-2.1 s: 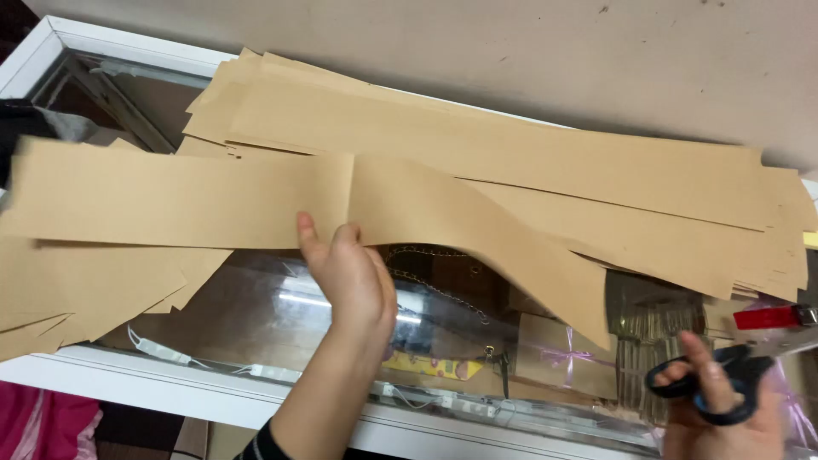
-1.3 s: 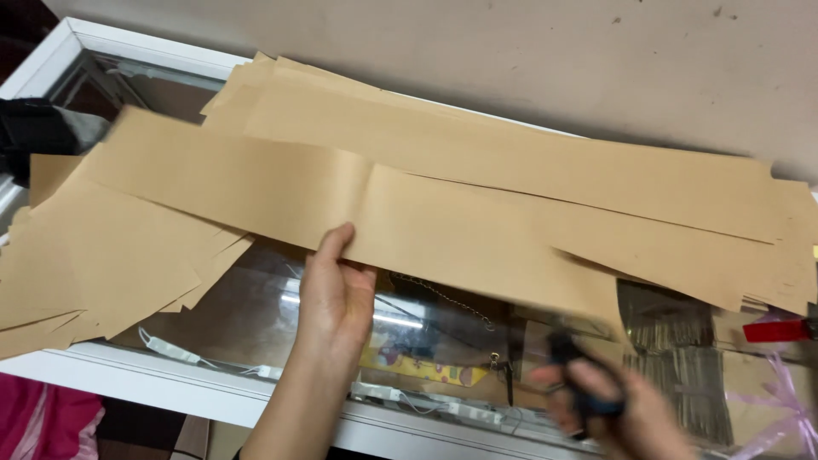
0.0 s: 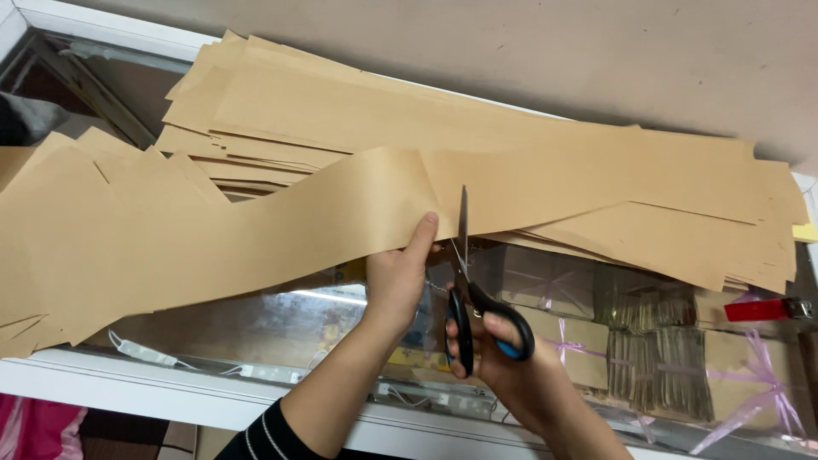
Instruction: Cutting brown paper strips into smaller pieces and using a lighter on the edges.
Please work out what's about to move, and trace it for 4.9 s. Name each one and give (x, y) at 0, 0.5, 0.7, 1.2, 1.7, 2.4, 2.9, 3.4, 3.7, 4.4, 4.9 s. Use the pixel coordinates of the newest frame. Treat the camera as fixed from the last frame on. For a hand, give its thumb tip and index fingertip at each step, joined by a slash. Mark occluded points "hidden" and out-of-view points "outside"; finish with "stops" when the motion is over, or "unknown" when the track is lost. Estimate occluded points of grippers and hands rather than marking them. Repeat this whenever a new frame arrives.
black and blue scissors: (468, 287) (458, 287) (457, 286) (458, 286) (456, 285) (455, 289) (454, 291) (452, 293) (452, 293) (459, 270) (460, 263)
left hand: (431, 217)/(433, 230) (427, 227)/(432, 238) (431, 226)/(439, 253) (432, 226)/(439, 250) (432, 225)/(440, 253) (430, 226)/(439, 255) (426, 230)/(432, 234) (424, 232)/(433, 248) (424, 233)/(430, 236) (431, 237)/(439, 243) (436, 238)/(443, 239)
right hand: (486, 322)/(451, 293) (478, 311)/(447, 298) (477, 312)/(447, 295) (477, 311)/(450, 297) (472, 312)/(450, 301) (464, 319)/(458, 320) (464, 326)/(455, 312) (464, 327)/(451, 311) (461, 329)/(448, 311) (474, 291)/(457, 292) (472, 281)/(454, 280)

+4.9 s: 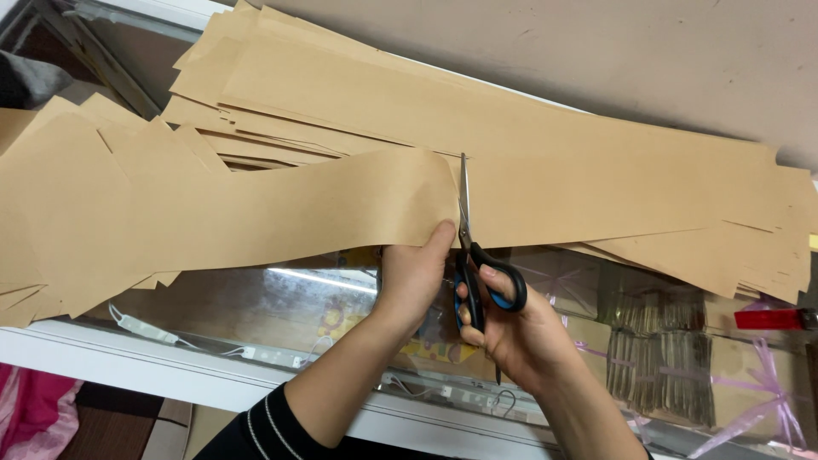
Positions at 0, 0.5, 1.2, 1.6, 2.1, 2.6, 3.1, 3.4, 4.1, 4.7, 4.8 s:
brown paper strip: (403, 198) (401, 198) (393, 199) (381, 199) (317, 207) (299, 212) (298, 212) (296, 211) (439, 288) (471, 331) (475, 333)
black and blue scissors: (470, 253) (469, 253) (467, 253) (467, 253) (466, 254) (467, 253) (471, 252) (540, 237) (602, 254) stops
left hand: (448, 226)/(454, 228) (446, 227)/(451, 223) (445, 226)/(450, 219) (446, 227)/(451, 227) (446, 227)/(450, 222) (447, 229)/(451, 225) (449, 228)/(452, 220) (449, 232)/(457, 237) (527, 413)/(536, 386) (400, 286)/(406, 245) (421, 273)/(429, 249)
right hand: (483, 272)/(463, 270) (475, 272)/(467, 277) (473, 275)/(470, 285) (471, 277)/(469, 286) (472, 276)/(469, 286) (474, 272)/(465, 275) (477, 274)/(474, 279) (534, 288)/(562, 239) (542, 311)/(543, 267) (530, 308)/(534, 309) (524, 302)/(527, 308)

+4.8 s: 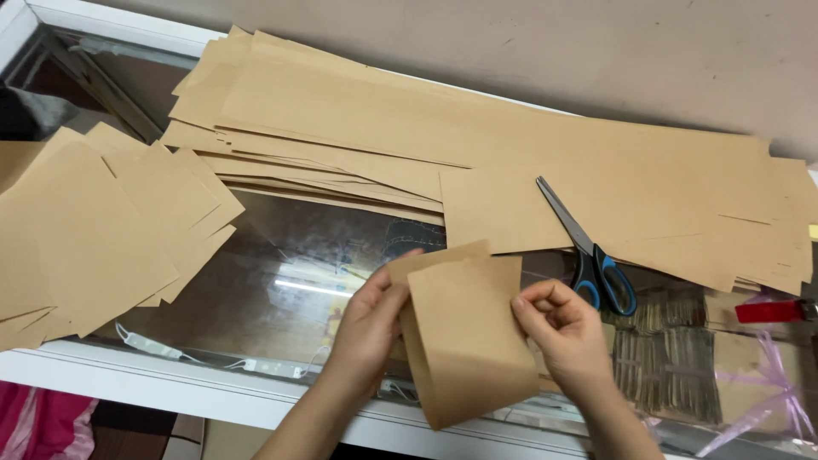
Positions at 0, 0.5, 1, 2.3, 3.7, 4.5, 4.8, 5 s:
brown paper strip: (469, 335) (485, 324) (490, 323) (488, 322) (488, 324) (494, 341) (491, 372) (475, 347)
left hand: (413, 278)/(421, 254) (425, 260)/(447, 248) (453, 274)/(466, 265) (450, 272)/(465, 275) (448, 270)/(467, 272) (461, 281)/(466, 307) (486, 300)/(500, 315) (474, 330)/(478, 300)
right hand: (517, 302)/(520, 308) (530, 294)/(537, 298) (535, 292)/(542, 296) (530, 288)/(528, 279) (530, 289)/(531, 281) (570, 280)/(573, 254) (514, 295)/(517, 290) (531, 281)/(533, 279)

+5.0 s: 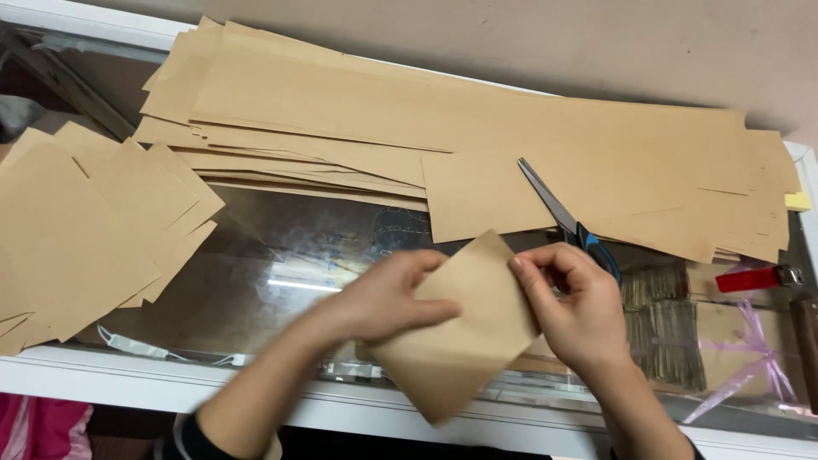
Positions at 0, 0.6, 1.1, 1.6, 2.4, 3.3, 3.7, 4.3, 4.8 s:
brown paper strip: (460, 330) (407, 304) (440, 296) (448, 306) (488, 303) stops
red lighter: (755, 279) (755, 279) (755, 279) (755, 279) (749, 265) (419, 327) (425, 254) (416, 337) (421, 246)
left hand: (460, 315)/(464, 284) (480, 302)/(479, 259) (416, 306)/(409, 252) (397, 330)/(389, 263) (438, 320)/(429, 263) (429, 351)/(416, 251) (433, 358)/(407, 243) (424, 348)/(405, 242) (431, 358)/(395, 237)
right hand: (516, 263)/(518, 261) (500, 284)/(500, 292) (504, 288)/(504, 295) (523, 302)/(526, 313) (733, 255)/(744, 249) (436, 332)/(410, 314) (416, 263)/(413, 257) (423, 344)/(403, 325) (411, 258)/(409, 247)

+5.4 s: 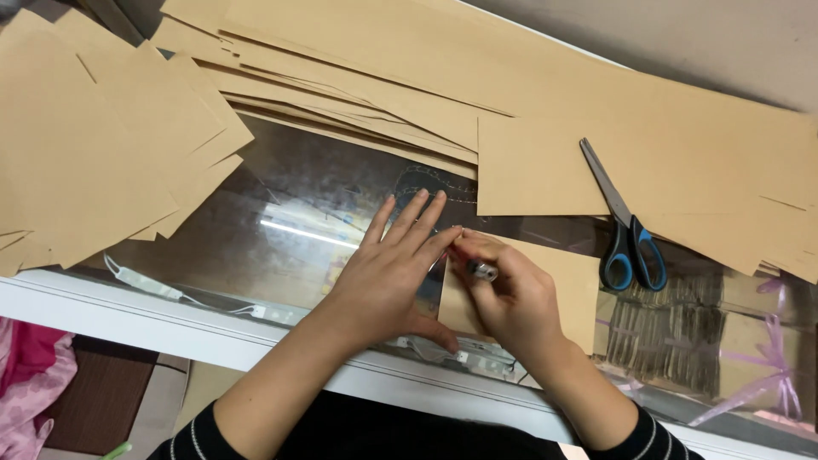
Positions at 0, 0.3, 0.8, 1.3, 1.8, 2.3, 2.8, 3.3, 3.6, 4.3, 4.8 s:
brown paper strip: (562, 291) (562, 291) (562, 291) (562, 291) (562, 291) (550, 303) (552, 306) (564, 213) (478, 180) (496, 56) (442, 63)
black and blue scissors: (626, 222) (626, 222) (626, 222) (626, 222) (626, 222) (626, 222) (626, 222) (627, 224) (611, 232) (495, 299) (497, 226)
red lighter: (478, 267) (458, 319) (460, 348) (665, 289) (778, 294) (771, 288) (697, 280) stops
left hand: (457, 353)/(457, 226) (448, 357)/(457, 229) (445, 354)/(456, 229) (466, 338)/(460, 229) (490, 345)/(501, 284) (480, 347)/(493, 325) (481, 345)/(485, 332) (419, 201)/(412, 188) (399, 165)/(392, 158) (488, 100)/(490, 97) (469, 92)/(486, 102)
right hand: (466, 265)/(464, 250) (466, 316)/(446, 299) (464, 348)/(444, 325) (643, 293)/(679, 279) (762, 292)/(777, 302) (742, 282)/(815, 287) (765, 295)/(776, 280) (680, 272)/(698, 265) (620, 277)/(634, 256) (517, 370)/(487, 299) (534, 266)/(487, 227)

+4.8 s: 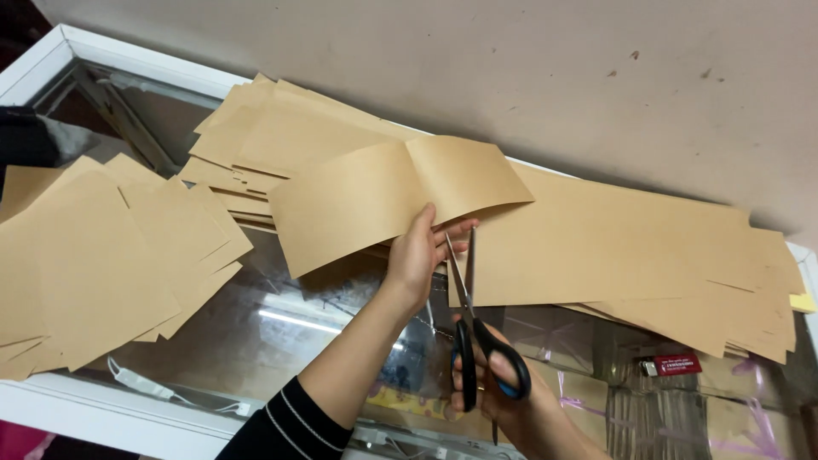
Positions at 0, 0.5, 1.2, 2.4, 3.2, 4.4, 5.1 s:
brown paper strip: (406, 189) (423, 198) (431, 192) (432, 190) (432, 187) (446, 190) (448, 191)
black and blue scissors: (469, 319) (467, 314) (468, 305) (469, 305) (477, 302) (485, 296) (485, 294)
left hand: (433, 207)/(450, 213) (446, 213)/(467, 222) (449, 213)/(465, 227) (449, 216)/(475, 223) (437, 206)/(453, 236) (459, 211)/(467, 251) (461, 213)/(470, 253)
right hand: (493, 359)/(456, 322) (484, 350)/(464, 315) (482, 344)/(468, 314) (485, 342)/(468, 323) (495, 338)/(475, 323) (496, 331)/(481, 310) (499, 331)/(482, 310)

